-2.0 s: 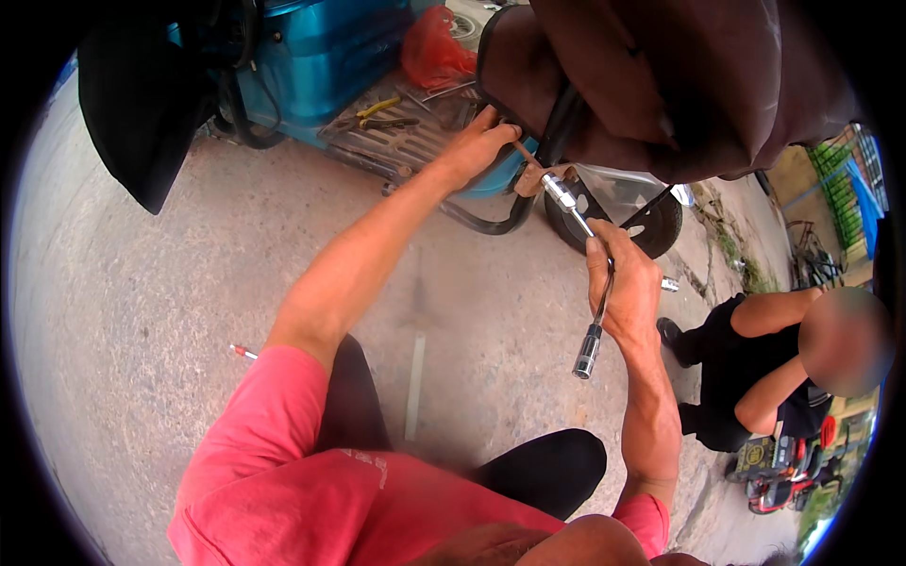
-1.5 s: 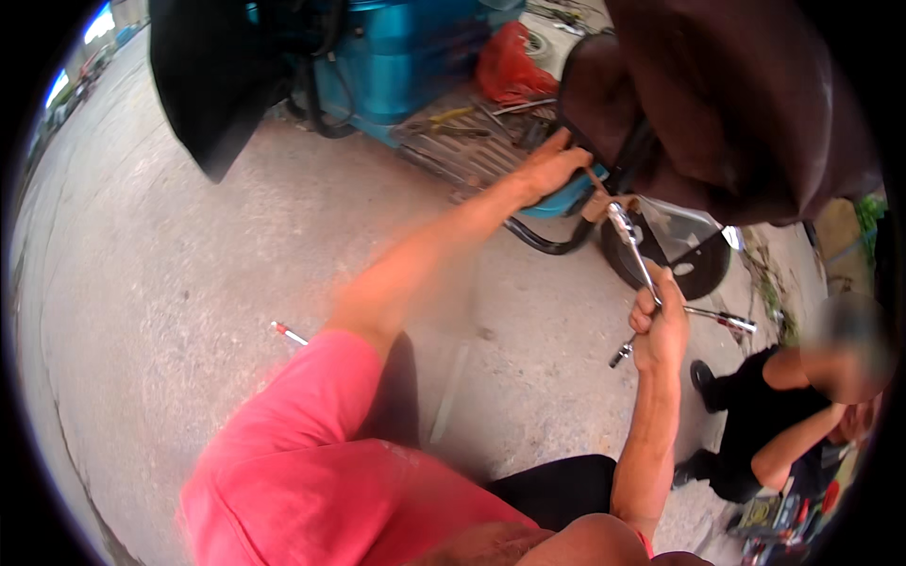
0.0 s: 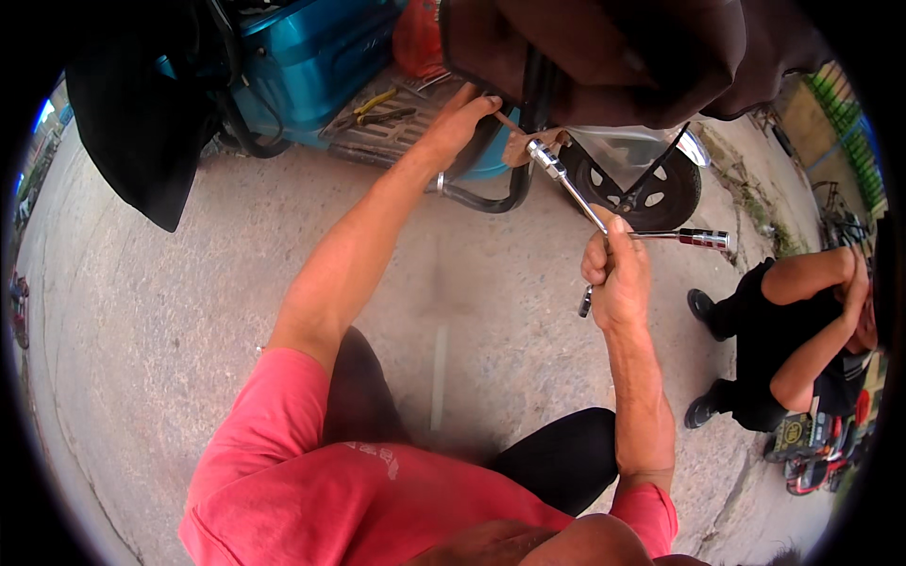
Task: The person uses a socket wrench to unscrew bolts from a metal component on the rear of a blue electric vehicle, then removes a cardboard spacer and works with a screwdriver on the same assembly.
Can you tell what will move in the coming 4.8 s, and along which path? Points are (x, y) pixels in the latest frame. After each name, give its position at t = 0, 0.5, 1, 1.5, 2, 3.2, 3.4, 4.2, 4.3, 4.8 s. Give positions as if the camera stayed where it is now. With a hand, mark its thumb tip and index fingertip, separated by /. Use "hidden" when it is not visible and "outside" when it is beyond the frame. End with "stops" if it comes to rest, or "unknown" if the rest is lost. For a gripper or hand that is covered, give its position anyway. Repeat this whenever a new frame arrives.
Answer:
left hand: (495, 97)/(499, 92) (493, 93)/(472, 112) (685, 188)/(578, 266) (721, 307)/(593, 313) (577, 333)/(578, 290) (698, 258)/(680, 230) (705, 241)/(666, 224) (559, 343)/(541, 345) (568, 345)/(549, 362) (562, 359)/(566, 295)
right hand: (615, 217)/(589, 218) (610, 218)/(583, 212) (605, 224)/(583, 221) (599, 223)/(580, 212) (694, 229)/(724, 196) (593, 263)/(542, 292) (541, 300)/(512, 310) (578, 282)/(553, 276) (568, 287)/(559, 278) (644, 245)/(649, 229)

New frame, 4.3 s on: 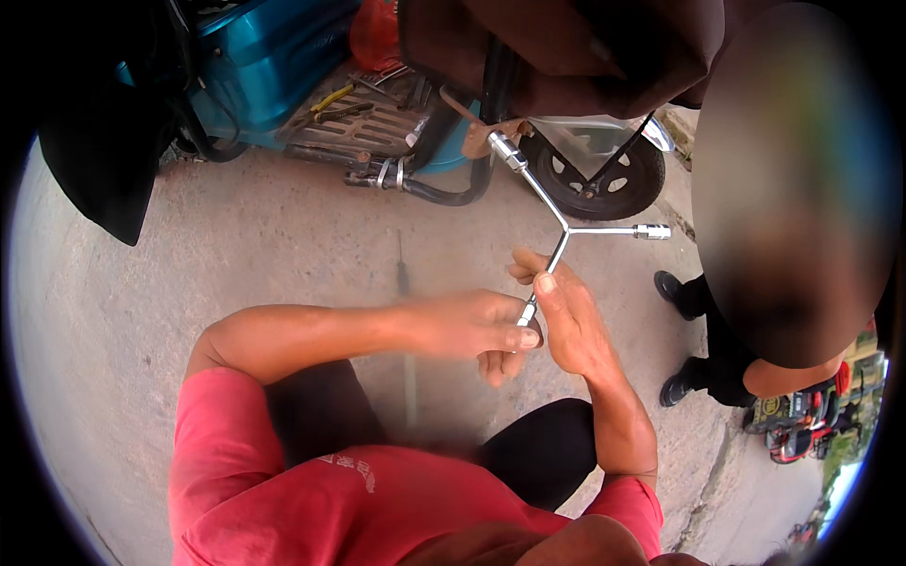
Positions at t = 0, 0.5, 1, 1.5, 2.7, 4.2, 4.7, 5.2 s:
chrome Y-shaped socket wrench: (568, 231) (569, 227) (571, 224) (570, 224) (563, 234) (562, 227) (569, 227) (581, 215)
left hand: (538, 337)/(519, 354) (532, 352)/(533, 286) (683, 243)/(666, 221) (612, 232)/(606, 206) (584, 320)/(563, 286) (538, 319)/(524, 338) (548, 331)/(538, 331) (576, 342)/(593, 289)
right hand: (535, 279)/(524, 268) (610, 233)/(615, 216) (532, 297)/(539, 275) (513, 333)/(527, 298) (568, 238)/(578, 249) (546, 258)/(520, 271) (620, 203)/(631, 214) (615, 209)/(609, 232)

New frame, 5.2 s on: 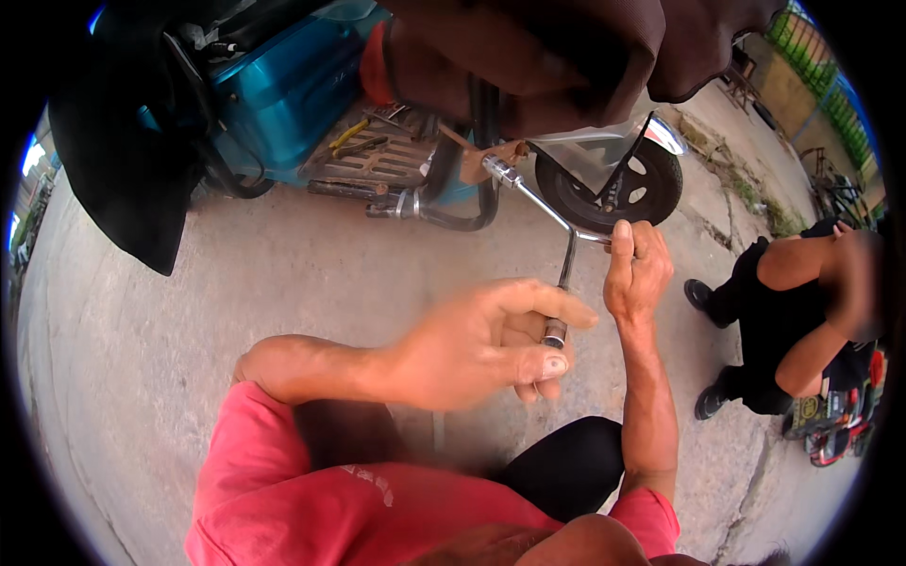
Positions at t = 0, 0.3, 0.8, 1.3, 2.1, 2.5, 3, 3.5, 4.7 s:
left hand: (559, 360)/(582, 305) (642, 293)/(639, 261) (651, 291)/(638, 252) (639, 303)/(629, 260) (647, 301)/(625, 262) (646, 294)/(629, 260) (686, 230)/(655, 237) (642, 193)/(587, 238) (660, 222)/(632, 224)
right hand: (614, 220)/(615, 245) (607, 254)/(604, 250) (596, 266)/(602, 240) (591, 245)/(569, 264) (587, 246)/(567, 260) (565, 252)/(564, 259) (562, 258)/(545, 288) (564, 251)/(545, 290) (543, 273)/(518, 306)

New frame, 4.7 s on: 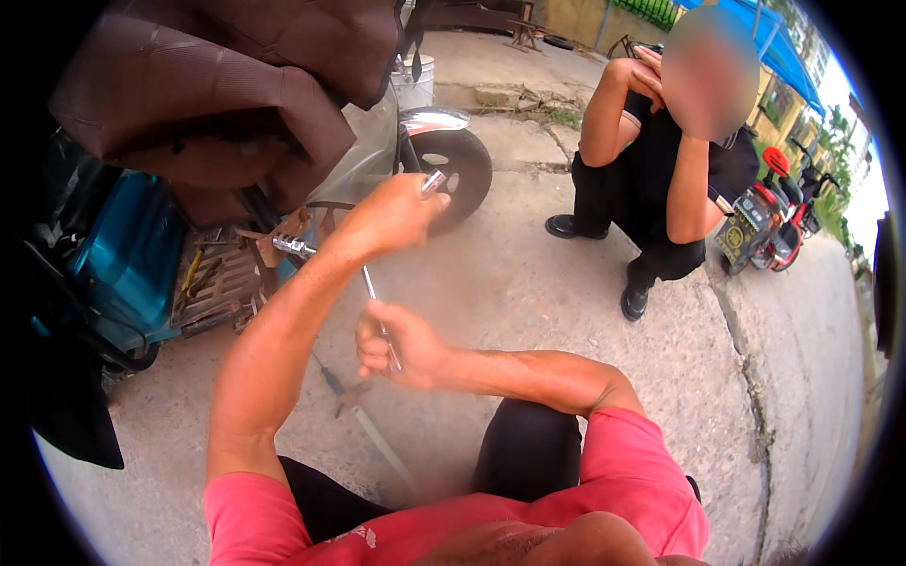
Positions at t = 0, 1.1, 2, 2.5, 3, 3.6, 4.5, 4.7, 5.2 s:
chrome Y-shaped socket wrench: (362, 262) (368, 265) (375, 255) (365, 258) (365, 259) (387, 251) (372, 261) (375, 262) (362, 256)
left hand: (447, 197)/(425, 213) (410, 243)/(385, 232) (425, 242)/(397, 229) (410, 232)/(392, 212) (404, 240)/(393, 237) (423, 253)/(400, 242) (405, 315)/(380, 301) (414, 337)/(391, 339) (425, 331)/(421, 348)
right hand: (371, 298)/(368, 336) (374, 308)/(363, 333) (380, 456)/(363, 421) (341, 529)/(280, 518) (316, 521)/(286, 498) (332, 513)/(281, 506) (396, 195)/(404, 178) (392, 204)/(399, 187) (374, 172)/(381, 171)

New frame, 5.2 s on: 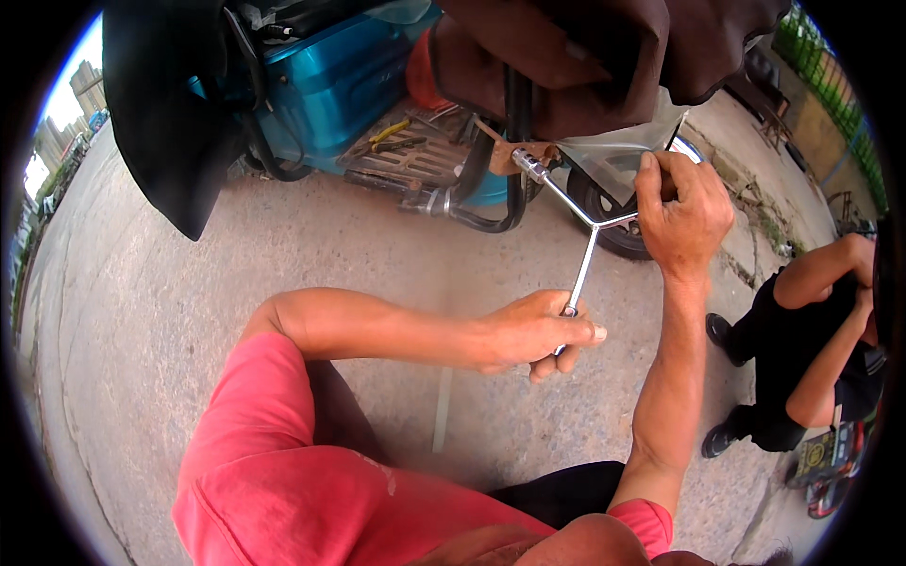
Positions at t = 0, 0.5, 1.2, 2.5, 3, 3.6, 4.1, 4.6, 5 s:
chrome Y-shaped socket wrench: (595, 226) (602, 218) (603, 225) (574, 226) (561, 220) (561, 221) (543, 229) (554, 232) (555, 245)
left hand: (597, 334)/(577, 345) (619, 325)/(605, 332) (625, 346)/(610, 323) (670, 231)/(651, 191) (492, 105)/(474, 114) (497, 88)/(485, 70) (512, 117)/(477, 83) (504, 125)/(504, 114) (502, 125)/(503, 115)
right hand: (652, 162)/(657, 166) (651, 185)/(652, 198) (641, 188)/(642, 217) (567, 257)/(534, 291) (599, 197)/(564, 220) (591, 200)/(564, 223) (559, 222)/(554, 240) (560, 224)/(565, 238) (559, 233)/(573, 235)

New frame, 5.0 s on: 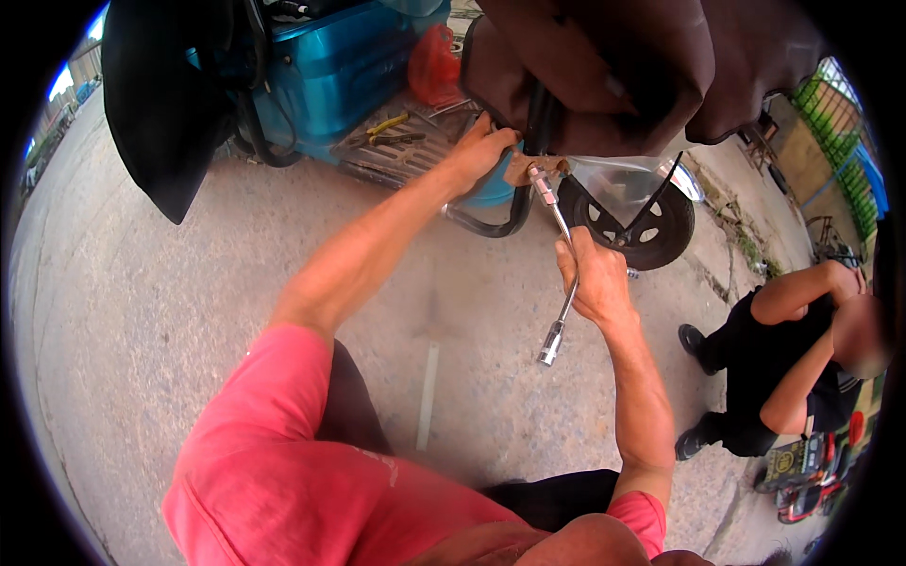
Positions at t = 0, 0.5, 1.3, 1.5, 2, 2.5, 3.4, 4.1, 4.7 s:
chrome Y-shaped socket wrench: (576, 266) (609, 261) (545, 337) (556, 348) (552, 329) (521, 364) (520, 394) stops
left hand: (513, 133)/(512, 122) (517, 132)/(514, 119) (517, 128)/(516, 120) (519, 126)/(514, 121) (515, 127)/(512, 117) (513, 129)/(505, 120) (514, 131)/(509, 122) (448, 55)/(439, 56) (396, 43)/(391, 47)
right hand: (562, 246)/(575, 249) (601, 236)/(588, 243) (541, 344)/(547, 345) (550, 354)/(556, 352) (547, 336)/(547, 333) (522, 371)/(514, 366) (522, 205)/(534, 189) (495, 180)/(504, 175) (494, 182)/(505, 169)

